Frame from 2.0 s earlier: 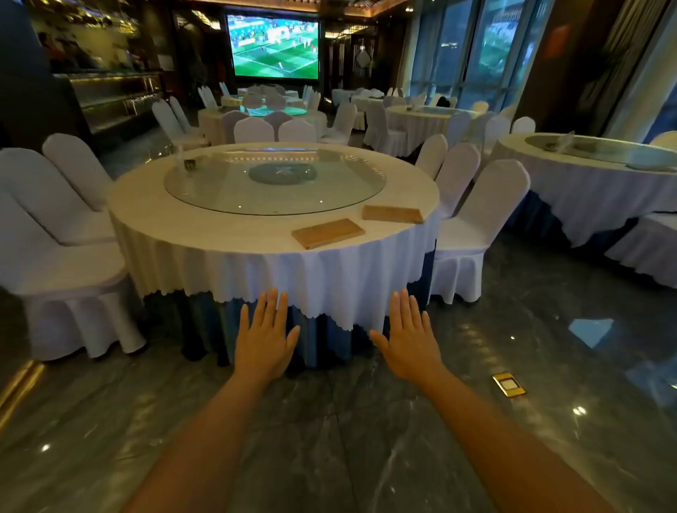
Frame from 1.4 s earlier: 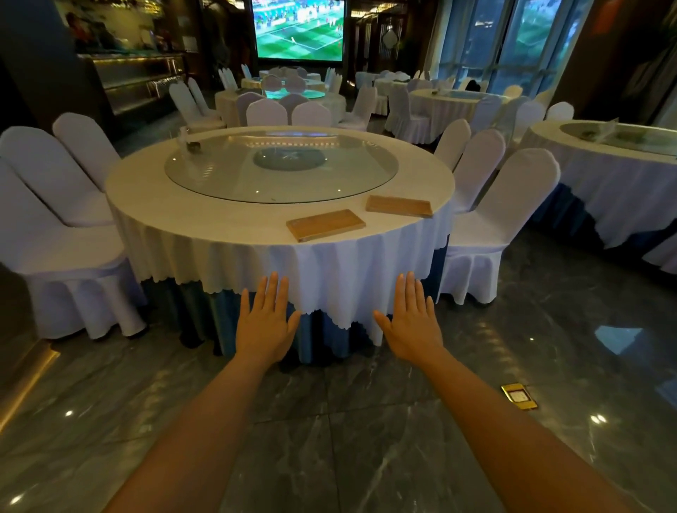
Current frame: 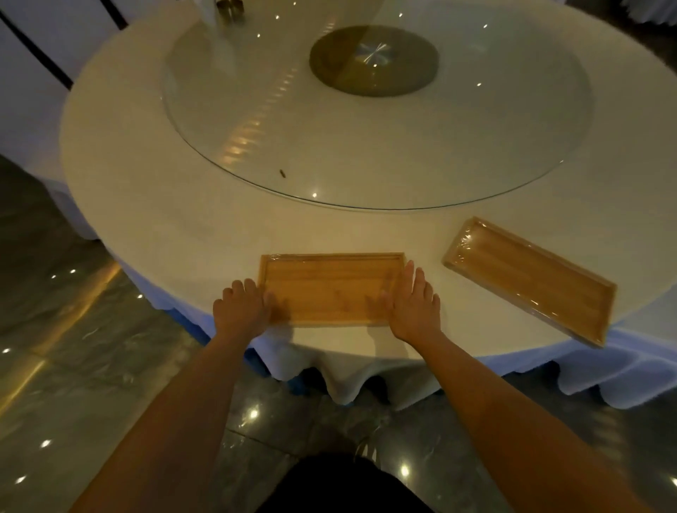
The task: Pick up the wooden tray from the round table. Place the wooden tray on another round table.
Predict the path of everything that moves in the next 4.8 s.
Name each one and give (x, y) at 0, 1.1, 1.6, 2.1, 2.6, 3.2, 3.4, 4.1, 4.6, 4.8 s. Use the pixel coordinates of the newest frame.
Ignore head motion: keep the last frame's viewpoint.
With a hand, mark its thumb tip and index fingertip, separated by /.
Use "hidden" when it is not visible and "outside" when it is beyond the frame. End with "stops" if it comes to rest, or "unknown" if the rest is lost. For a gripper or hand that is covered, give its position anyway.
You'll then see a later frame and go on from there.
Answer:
wooden tray: (332, 289) (347, 274) (486, 268) (539, 274) (529, 272) (527, 275) (527, 274) (640, 311) outside outside
wooden tray: (531, 279) (531, 279) (531, 279) hidden hidden hidden hidden hidden outside outside
left hand: (269, 295)/(244, 308) (283, 245)/(269, 268) (421, 221)/(407, 235) (476, 224)/(459, 234) (472, 225)/(451, 239) (477, 227)/(451, 245) (476, 228)/(450, 245) (596, 238)/(558, 252) outside outside
right hand: (382, 290)/(411, 262) (420, 269)/(430, 276) unknown

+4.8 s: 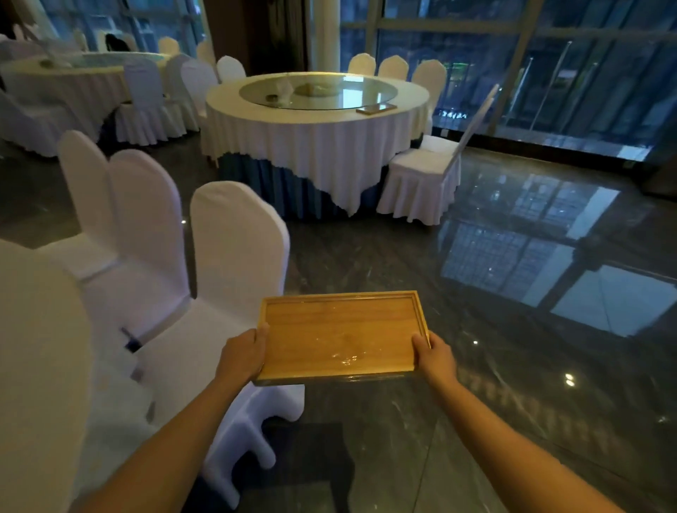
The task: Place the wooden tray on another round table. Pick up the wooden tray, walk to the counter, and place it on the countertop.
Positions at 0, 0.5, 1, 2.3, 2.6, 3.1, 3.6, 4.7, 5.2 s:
wooden tray: (341, 335) (397, 206) (417, 147) (387, 98) (381, 100) (377, 104) (377, 105) (384, 96) (423, 82)
wooden tray: (341, 377) hidden hidden (375, 152) (371, 156) (371, 160) hidden (373, 150) (421, 131)
wooden tray: (376, 109) (376, 109) (376, 109) (376, 109) (376, 109) (376, 109) hidden (389, 103) (420, 91)
left hand: (265, 323)/(263, 338) (351, 191)/(344, 206) (384, 137)/(382, 154) (368, 95)/(366, 105) (365, 98)/(363, 108) (362, 102)/(361, 112) (362, 103)/(361, 112) (368, 93)/(367, 103) (406, 77)/(403, 86)
right hand: (416, 335)/(411, 337) (446, 206)/(441, 214) (451, 147)/(447, 154) (404, 93)/(403, 98) (396, 96)/(396, 102) (390, 100)/(391, 105) (390, 100)/(390, 106) (400, 90)/(400, 99) (444, 80)/(443, 89)

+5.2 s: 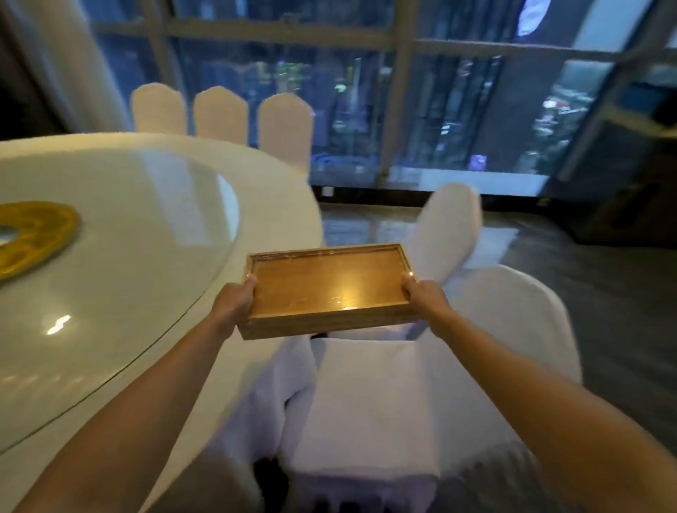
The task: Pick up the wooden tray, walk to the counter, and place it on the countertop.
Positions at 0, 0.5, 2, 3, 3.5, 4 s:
wooden tray: (329, 282) (624, 302) outside outside outside outside
wooden tray: (330, 319) (611, 344) outside outside outside outside
wooden tray: (331, 328) (652, 361) outside outside outside outside
left hand: (254, 273)/(254, 297) (534, 260)/(510, 275) outside outside outside outside
right hand: (405, 273)/(403, 293) outside outside outside outside outside

